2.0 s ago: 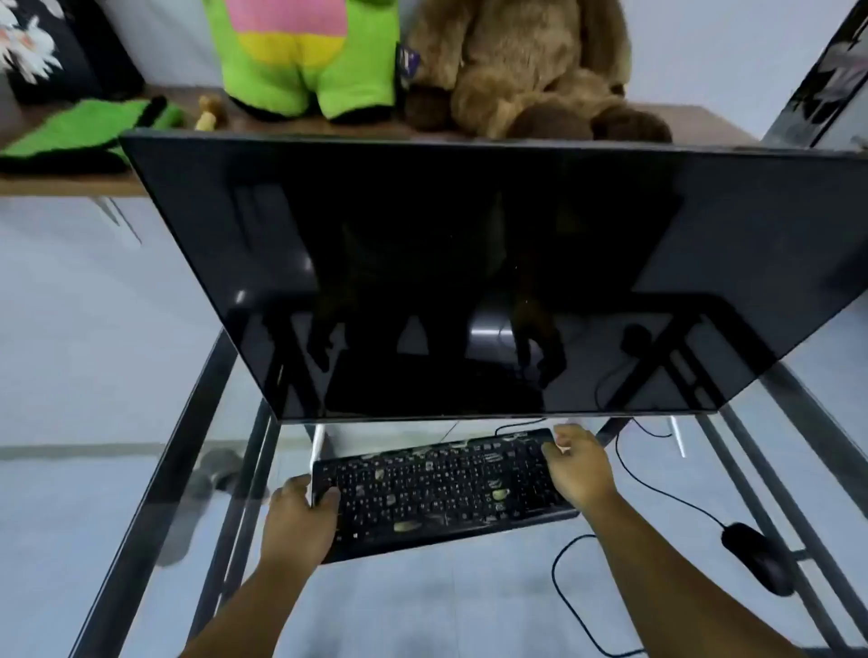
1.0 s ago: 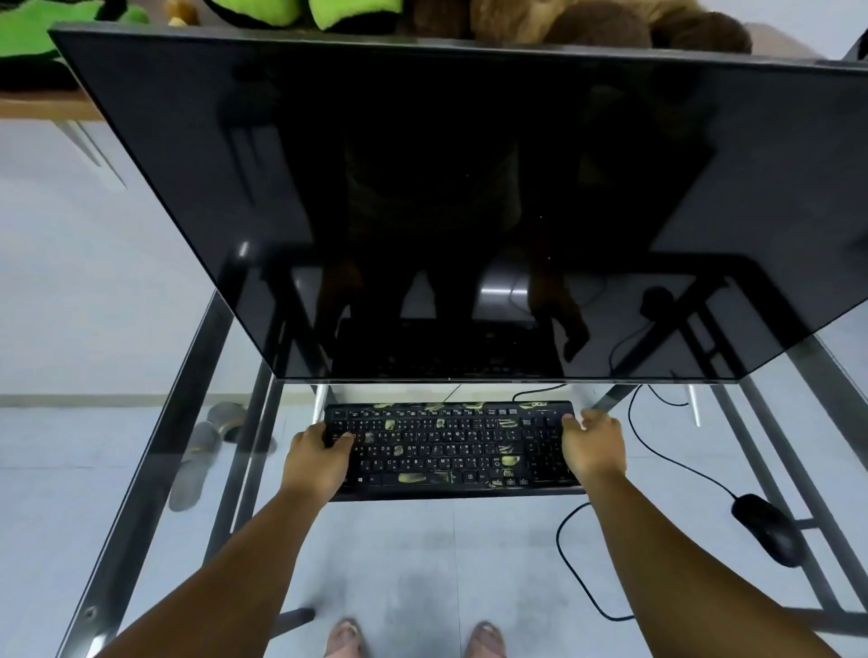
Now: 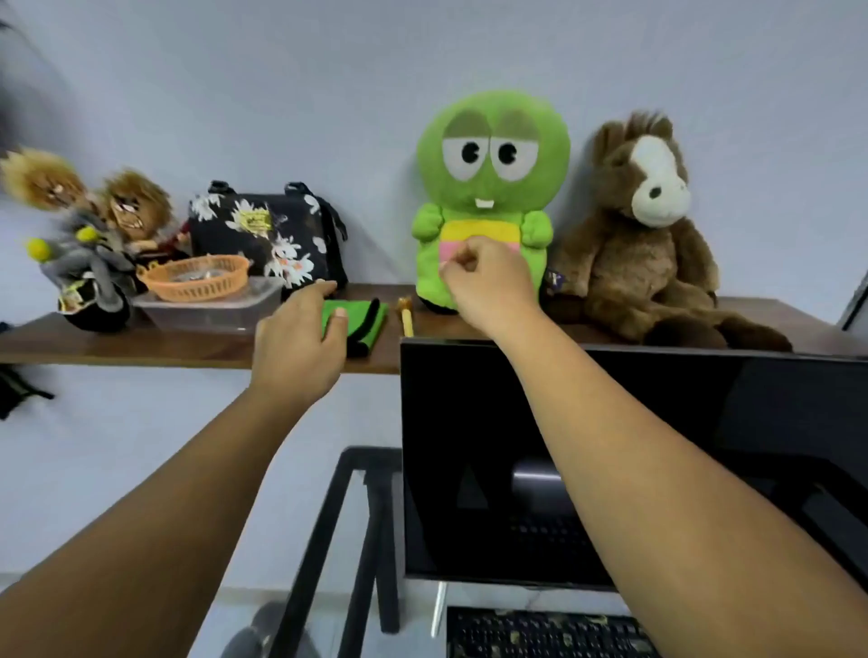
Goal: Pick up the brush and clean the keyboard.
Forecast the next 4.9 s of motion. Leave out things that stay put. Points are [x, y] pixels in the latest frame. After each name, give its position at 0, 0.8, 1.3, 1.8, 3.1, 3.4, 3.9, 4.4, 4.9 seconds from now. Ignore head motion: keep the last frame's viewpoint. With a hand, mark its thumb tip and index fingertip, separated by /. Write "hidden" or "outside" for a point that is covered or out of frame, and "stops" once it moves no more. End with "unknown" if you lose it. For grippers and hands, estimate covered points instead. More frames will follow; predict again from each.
small wooden-handled brush: [407, 317] [411, 319] [420, 251] [509, 401] [496, 628] [546, 623] [578, 630] [611, 650] [635, 646]
left hand: [338, 307]/[331, 281] [344, 324]/[341, 303] [339, 302]/[332, 273] [418, 472]/[402, 427] outside/[416, 640] outside/[416, 641] outside/[443, 631] outside/[476, 634] outside/[519, 631]
right hand: [447, 268]/[447, 277] [407, 328]/[419, 331] [415, 252]/[427, 272] [536, 432]/[534, 441] [510, 625]/[511, 634] [552, 623]/[550, 632] [588, 636]/[586, 635] [625, 656]/outside [656, 652]/[653, 649]

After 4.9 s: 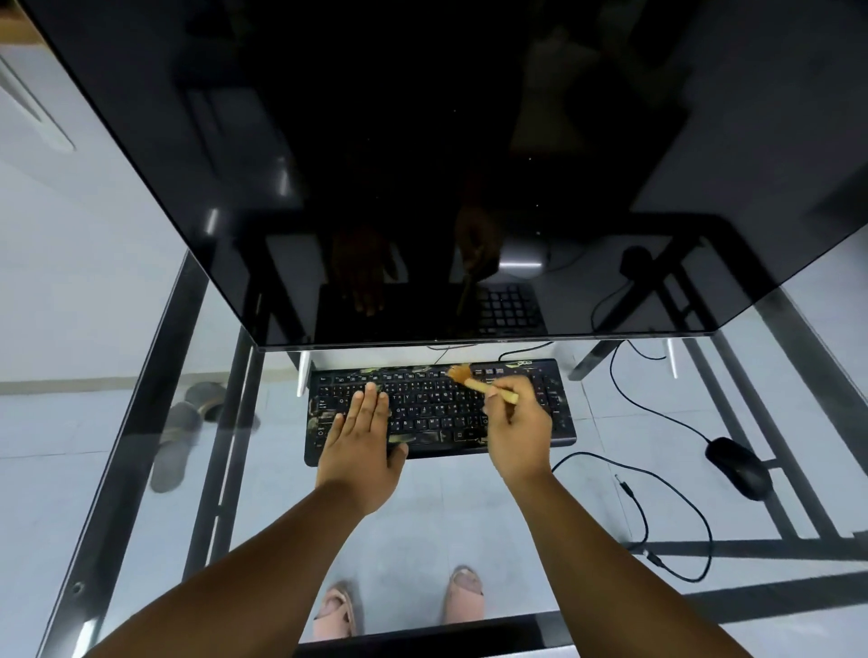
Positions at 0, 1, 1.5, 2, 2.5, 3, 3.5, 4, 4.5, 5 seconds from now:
small wooden-handled brush: [483, 387] [559, 393] [569, 383] [553, 402] [524, 386] [384, 404] [414, 396] [461, 393] [483, 395] [488, 401]
left hand: [403, 436]/[378, 387] [451, 434]/[429, 386] [451, 434]/[430, 386] [446, 437]/[425, 390] [389, 436]/[361, 385] [336, 455]/[298, 400] [329, 456]/[297, 402] [350, 446]/[316, 393] [388, 447]/[364, 392] [418, 444]/[394, 390]
right hand: [499, 389]/[496, 388] [579, 392]/[577, 396] [590, 385]/[586, 387] [578, 400]/[573, 403] [529, 394]/[534, 394] [397, 391]/[404, 405] [424, 394]/[424, 401] [464, 394]/[463, 397] [492, 394]/[490, 396] [495, 407]/[495, 402]

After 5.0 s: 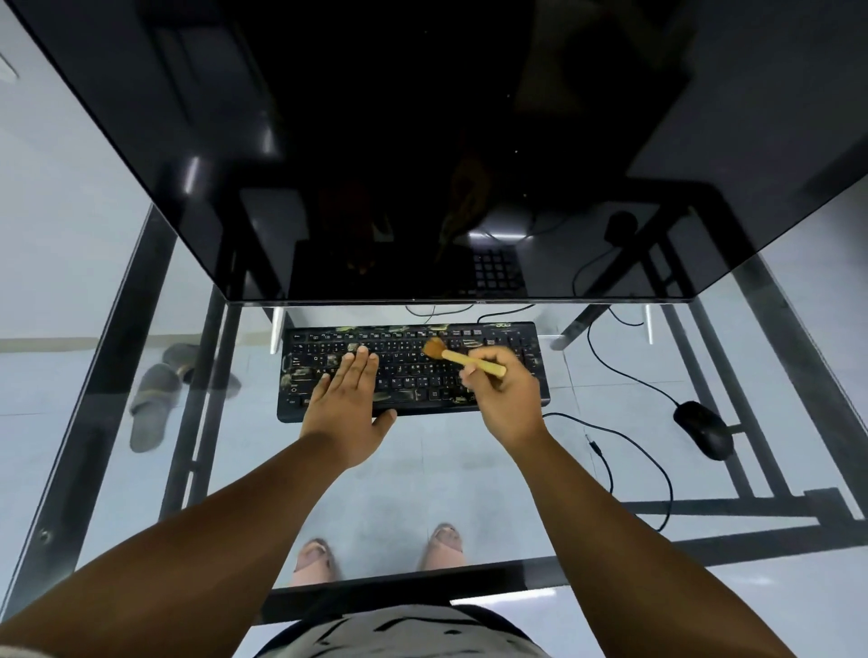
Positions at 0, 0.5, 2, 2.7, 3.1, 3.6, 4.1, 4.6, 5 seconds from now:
small wooden-handled brush: [464, 360] [480, 359] [554, 370] [542, 366] [435, 363] [360, 381] [378, 369] [361, 393] [383, 384]
left hand: [393, 401]/[370, 348] [412, 403]/[388, 351] [427, 407]/[402, 356] [420, 407]/[393, 355] [369, 404]/[336, 353] [307, 420]/[272, 367] [291, 440]/[256, 376] [286, 447]/[255, 380] [286, 445]/[253, 380]
right hand: [470, 366]/[470, 360] [489, 360]/[486, 357] [566, 376]/[560, 375] [545, 376]/[548, 372] [444, 358]/[444, 363] [375, 370]/[373, 376] [387, 365]/[383, 370] [376, 385]/[371, 387] [401, 380]/[398, 385]

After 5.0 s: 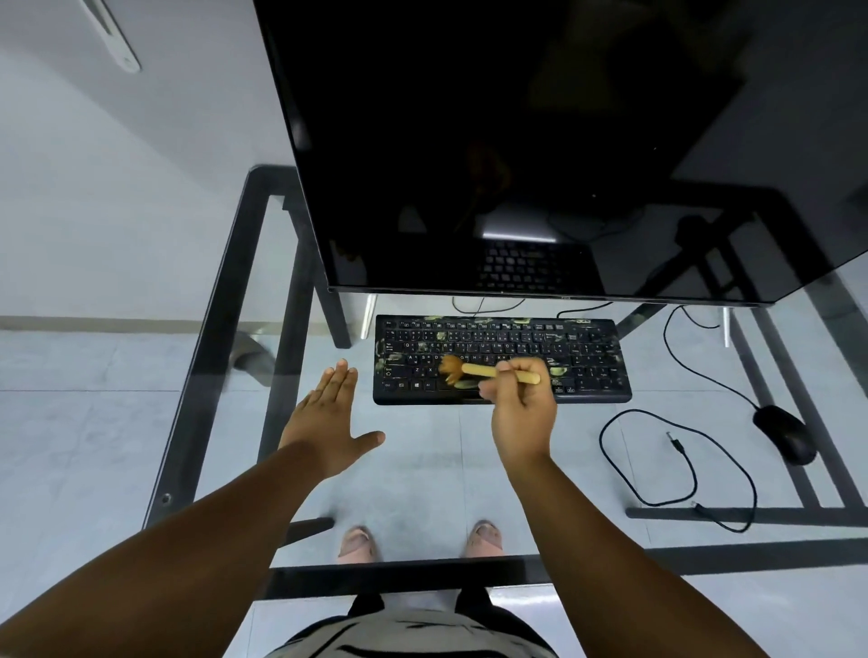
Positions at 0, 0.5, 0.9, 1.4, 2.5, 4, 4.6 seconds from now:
small wooden-handled brush: [488, 370] [556, 376] [568, 383] [616, 390] [655, 369] [480, 454] [484, 454]
left hand: [383, 426]/[350, 362] [424, 414]/[402, 357] [439, 412]/[415, 357] [485, 409]/[463, 354] [530, 404]/[508, 349] [389, 422]/[372, 378] [349, 334]/[329, 281]
right hand: [506, 367]/[503, 372] [568, 378]/[566, 378] [584, 382]/[581, 382] [632, 391]/[628, 390] [664, 373]/[665, 373] [508, 459]/[494, 443] [465, 293]/[474, 250]

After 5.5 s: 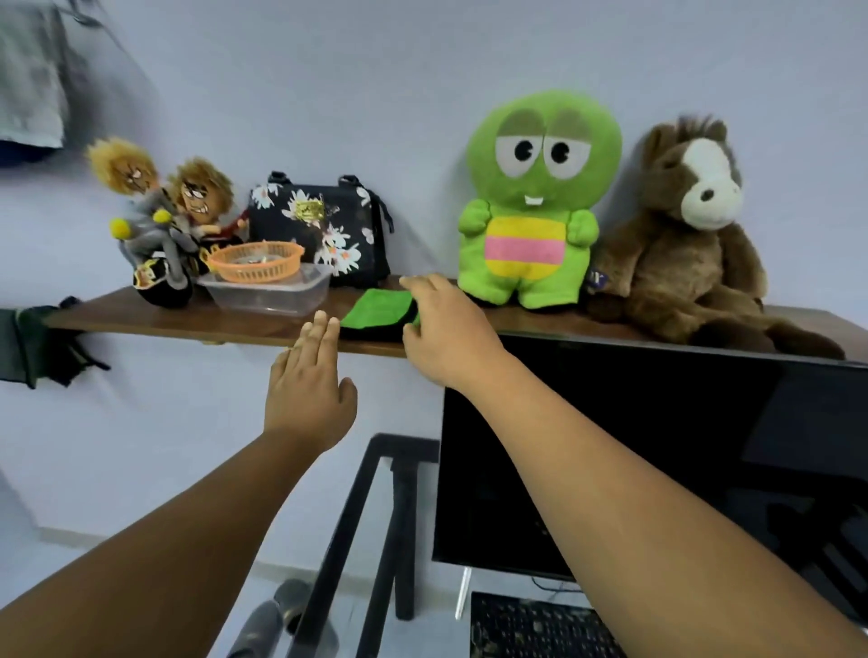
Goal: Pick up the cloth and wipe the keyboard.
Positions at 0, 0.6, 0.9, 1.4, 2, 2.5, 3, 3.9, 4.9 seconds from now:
green cloth with black trim: [378, 312] [370, 312] [361, 318] [379, 299] [513, 542] [556, 623] [559, 656] [519, 602] [499, 612]
left hand: [344, 378]/[332, 319] [323, 361]/[306, 304] [320, 360]/[301, 301] [301, 375]/[278, 311] [418, 561]/[409, 495] [466, 640]/[452, 574] outside/[453, 601] outside/[462, 618] outside/[448, 613]
right hand: [412, 325]/[405, 276] [371, 345]/[386, 331] [382, 330]/[376, 318] [400, 267]/[394, 264] [537, 505]/[530, 499] [584, 639]/[582, 626] outside/[565, 629] [526, 622]/[521, 586] [524, 631]/[493, 613]

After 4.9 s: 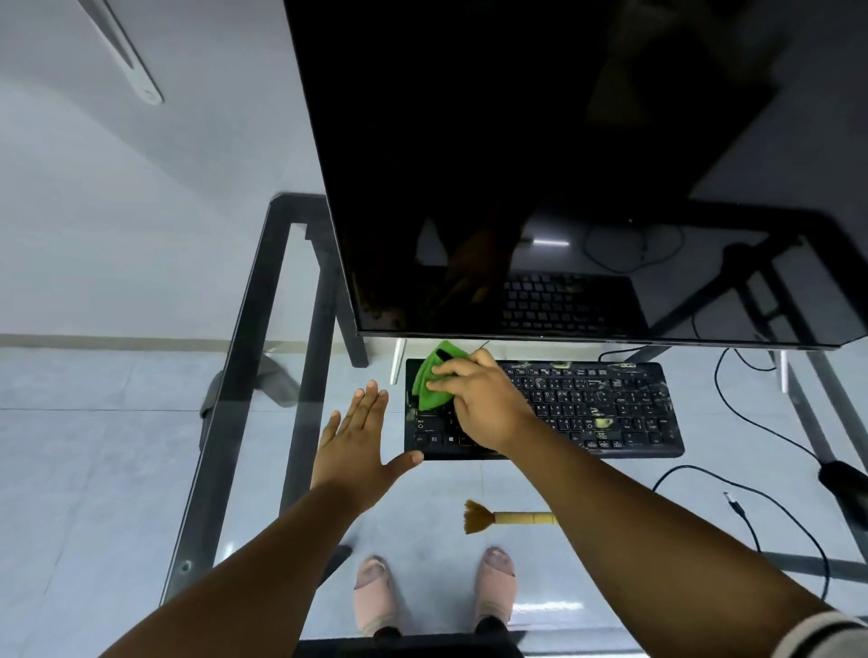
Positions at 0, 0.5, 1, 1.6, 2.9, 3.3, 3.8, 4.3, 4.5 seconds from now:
green cloth with black trim: [437, 376] [424, 395] [422, 420] [456, 401] [502, 428] [488, 395] [486, 377] [452, 375] [469, 377]
left hand: [419, 448]/[382, 384] [402, 449]/[377, 394] [367, 428]/[364, 380] [355, 423]/[403, 364] [401, 408]/[404, 369] [403, 410]/[406, 365] [402, 411]/[405, 368] [403, 412]/[396, 369] [404, 412]/[391, 368]
right hand: [462, 392]/[429, 379] [451, 415]/[416, 409] [450, 446]/[411, 437] [473, 431]/[446, 405] [522, 449]/[495, 438] [502, 423]/[483, 389] [497, 404]/[475, 375] [460, 402]/[438, 376] [483, 400]/[459, 378]

